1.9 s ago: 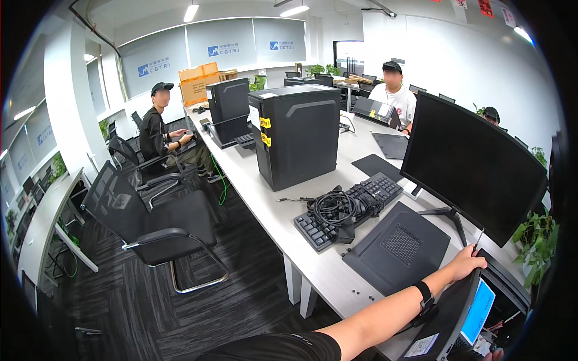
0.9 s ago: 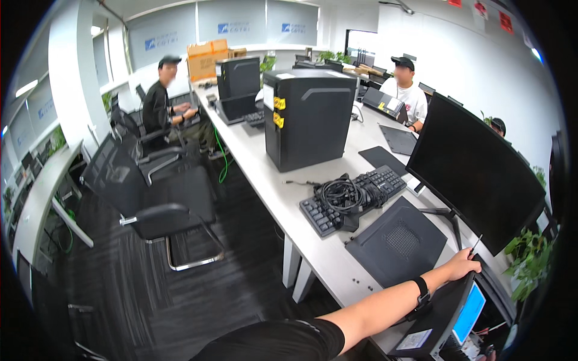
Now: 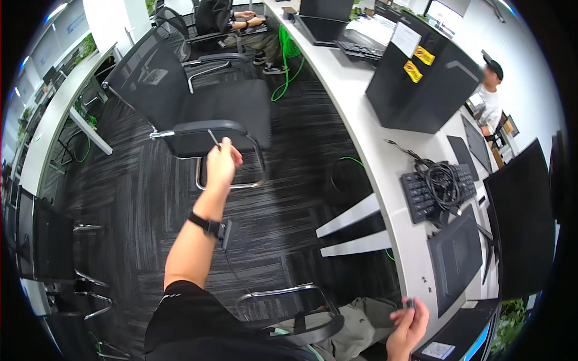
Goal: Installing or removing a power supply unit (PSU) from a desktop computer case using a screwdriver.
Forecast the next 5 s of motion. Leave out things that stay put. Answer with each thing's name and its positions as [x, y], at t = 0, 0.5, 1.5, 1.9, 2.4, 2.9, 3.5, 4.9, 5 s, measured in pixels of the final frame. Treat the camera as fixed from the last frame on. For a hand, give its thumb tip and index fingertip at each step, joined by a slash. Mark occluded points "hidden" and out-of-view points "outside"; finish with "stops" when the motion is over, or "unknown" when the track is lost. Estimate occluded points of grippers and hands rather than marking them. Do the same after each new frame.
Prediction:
thin metal screwdriver: [218, 143] [215, 111] [223, 118] stops
small dark gray plastic piece: [409, 304] [409, 213] hidden hidden hidden hidden hidden hidden hidden
left hand: [227, 136]/[238, 156] [217, 112]/[214, 120] [222, 122]/[217, 128] stops
right hand: [411, 310]/[415, 299] [408, 216]/[409, 212] [406, 229]/[407, 221] [399, 236]/[397, 227] [398, 235]/[397, 225] [397, 239]/[399, 226] [391, 239]/[398, 227] [389, 281]/[392, 272] [391, 267]/[396, 259]

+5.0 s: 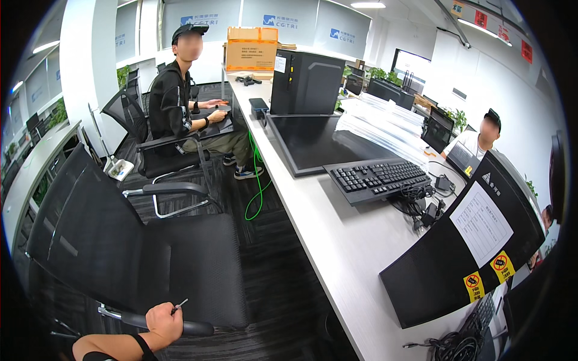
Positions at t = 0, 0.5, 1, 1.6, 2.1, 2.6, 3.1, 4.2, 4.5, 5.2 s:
thin metal screwdriver: [177, 307] [177, 306] [177, 306] [177, 306] [176, 306] [176, 305] [176, 305] [172, 298] stops
left hand: [179, 309]/[172, 318] [178, 309]/[172, 317] [179, 309]/[173, 316] [179, 310]/[172, 317] [178, 308]/[172, 316] [179, 308]/[173, 314] [179, 308]/[173, 314] [175, 301]/[170, 303] stops

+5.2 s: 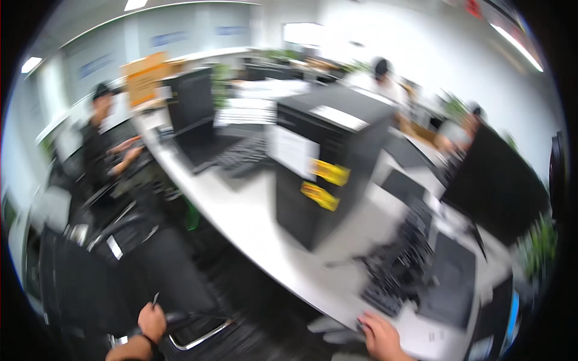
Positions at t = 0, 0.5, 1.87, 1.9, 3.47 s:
thin metal screwdriver: [154, 302] hidden outside outside outside
small dark gray plastic piece: [360, 327] [351, 320] outside outside hidden
left hand: [156, 306]/[155, 311] [150, 296]/[144, 295] outside outside outside
right hand: [364, 326]/[363, 318] [356, 327]/[356, 317] outside outside unknown

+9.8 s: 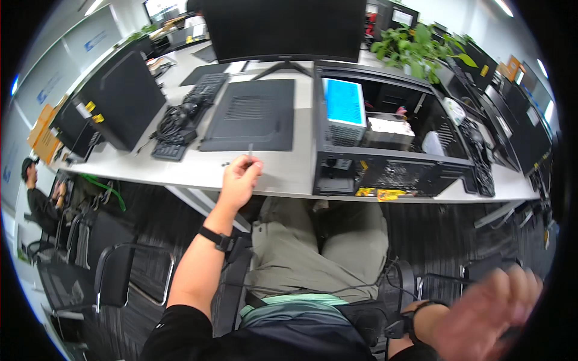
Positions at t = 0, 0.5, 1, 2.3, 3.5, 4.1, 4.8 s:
thin metal screwdriver: [249, 155] [244, 157] [249, 157] [315, 132] [318, 130] [320, 135] [318, 137]
gray power supply unit with blue label: [344, 108] [344, 108] [344, 108] [339, 101] [342, 96] stops
left hand: [259, 164]/[260, 163] [254, 162]/[254, 163] [259, 162]/[260, 164] [335, 150]/[313, 118] [336, 149]/[314, 116] [334, 148]/[317, 114] [330, 148]/[313, 115]

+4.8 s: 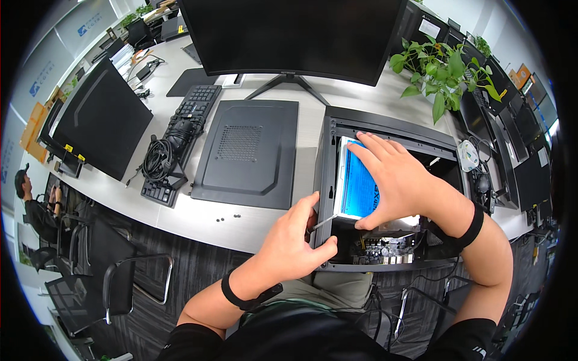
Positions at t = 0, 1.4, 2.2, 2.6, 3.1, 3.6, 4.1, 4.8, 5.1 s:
thin metal screwdriver: [319, 225] [313, 227] [311, 238] [315, 240] [323, 242] [326, 245] [333, 244] [311, 252] [306, 253]
gray power supply unit with blue label: [359, 181] [370, 199] [378, 178] [388, 185] [433, 182] [434, 174] [446, 152] [428, 143] [432, 142]
left hand: [330, 239]/[317, 194] [339, 275]/[313, 203] [329, 270]/[318, 218] [327, 264]/[319, 218] [327, 265]/[322, 220] [328, 265]/[327, 221] [330, 268]/[329, 225] [318, 271]/[316, 222] [312, 268]/[311, 224]
right hand: [365, 214]/[356, 143] [414, 247]/[398, 144] [407, 212]/[393, 116] [438, 226]/[437, 128] [488, 200]/[476, 148] [503, 183]/[474, 155] [508, 153]/[475, 135] [493, 137]/[446, 142] [489, 135]/[446, 140]

